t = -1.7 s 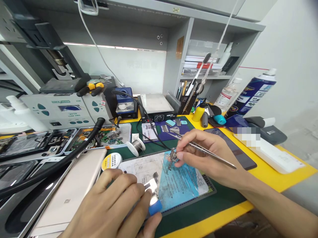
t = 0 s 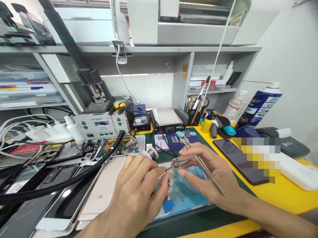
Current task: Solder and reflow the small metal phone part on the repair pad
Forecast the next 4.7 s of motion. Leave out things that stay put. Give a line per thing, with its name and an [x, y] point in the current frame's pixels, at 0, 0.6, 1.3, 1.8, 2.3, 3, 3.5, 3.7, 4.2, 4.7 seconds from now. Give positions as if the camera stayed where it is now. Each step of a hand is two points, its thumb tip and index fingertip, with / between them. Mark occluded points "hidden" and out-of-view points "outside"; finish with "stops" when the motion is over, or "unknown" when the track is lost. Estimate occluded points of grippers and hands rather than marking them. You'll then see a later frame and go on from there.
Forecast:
metal tweezers: [201, 163] [199, 174] [200, 175] stops
right hand: [185, 172]/[183, 157] [185, 175]/[178, 173] [185, 178]/[179, 173] [184, 178]/[179, 170] stops

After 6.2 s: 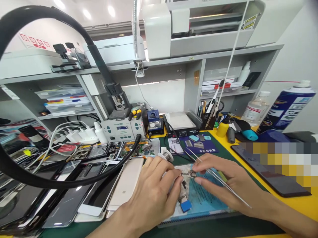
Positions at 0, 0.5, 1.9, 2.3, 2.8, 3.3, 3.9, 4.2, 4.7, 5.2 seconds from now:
metal tweezers: [217, 177] [217, 177] [208, 177] [208, 176] [208, 176] [208, 177] [208, 177] [209, 179] stops
left hand: [178, 179]/[181, 176] [178, 179]/[182, 178] [187, 215]/[182, 204] [182, 207]/[185, 201] [179, 205]/[181, 200] stops
right hand: [200, 179]/[196, 174] [200, 179]/[195, 173] [198, 181]/[193, 175] [199, 181]/[193, 174] [199, 180]/[192, 175] [201, 181]/[193, 175] [200, 183]/[193, 177] stops

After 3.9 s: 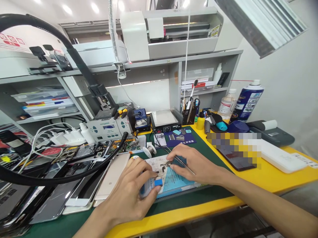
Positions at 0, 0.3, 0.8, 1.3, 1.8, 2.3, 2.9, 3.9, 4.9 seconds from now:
metal tweezers: [180, 161] [181, 162] [180, 163] [180, 163] [191, 151] [190, 148] [203, 139] [187, 143] [182, 144]
left hand: [156, 185]/[158, 180] [155, 185]/[157, 180] [155, 185]/[158, 179] [155, 185]/[158, 179] [141, 175]/[141, 168] [106, 198]/[106, 200] [103, 200]/[105, 208] [156, 155]/[156, 160] [152, 165]/[158, 170]
right hand: [175, 166]/[169, 162] [175, 167]/[168, 163] [174, 167]/[168, 164] [174, 167]/[168, 163] [176, 150]/[174, 150] [175, 143]/[174, 141] [187, 139]/[178, 135] [173, 144]/[180, 154] [169, 149]/[178, 164]

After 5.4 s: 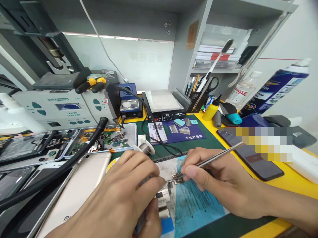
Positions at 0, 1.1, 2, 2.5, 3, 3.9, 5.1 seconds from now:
left hand: [152, 193]/[161, 201] [148, 193]/[157, 203] [149, 193]/[152, 205] [149, 195]/[150, 208] [150, 195]/[152, 208] [154, 192]/[156, 203] [152, 195]/[156, 204]
right hand: [186, 168]/[192, 183] [186, 170]/[194, 185] [183, 172]/[194, 187] [183, 176]/[183, 184] [182, 177]/[182, 184] [188, 173]/[189, 184] [186, 170]/[187, 181]

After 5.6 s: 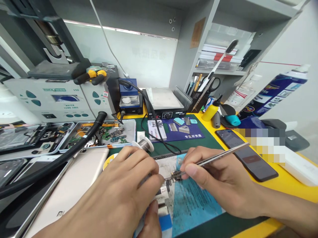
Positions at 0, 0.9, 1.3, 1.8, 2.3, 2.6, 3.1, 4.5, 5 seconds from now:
metal tweezers: [212, 159] [209, 157] [210, 144] [209, 140] [206, 140] [211, 136] [211, 139] [209, 137] [208, 137]
left hand: [152, 190]/[153, 201] [148, 194]/[153, 202] [149, 193]/[155, 201] [150, 192]/[157, 197] [151, 201]/[164, 198] [147, 204]/[159, 193] [18, 76]/[3, 63] [37, 104]/[25, 86] [38, 106]/[28, 88]
right hand: [186, 167]/[186, 179] [186, 165]/[189, 181] [187, 144]/[186, 166] [185, 146]/[181, 156] [186, 143]/[183, 164] [193, 135]/[183, 160] [195, 139]/[183, 150] [188, 141]/[185, 148] [187, 140]/[184, 148]

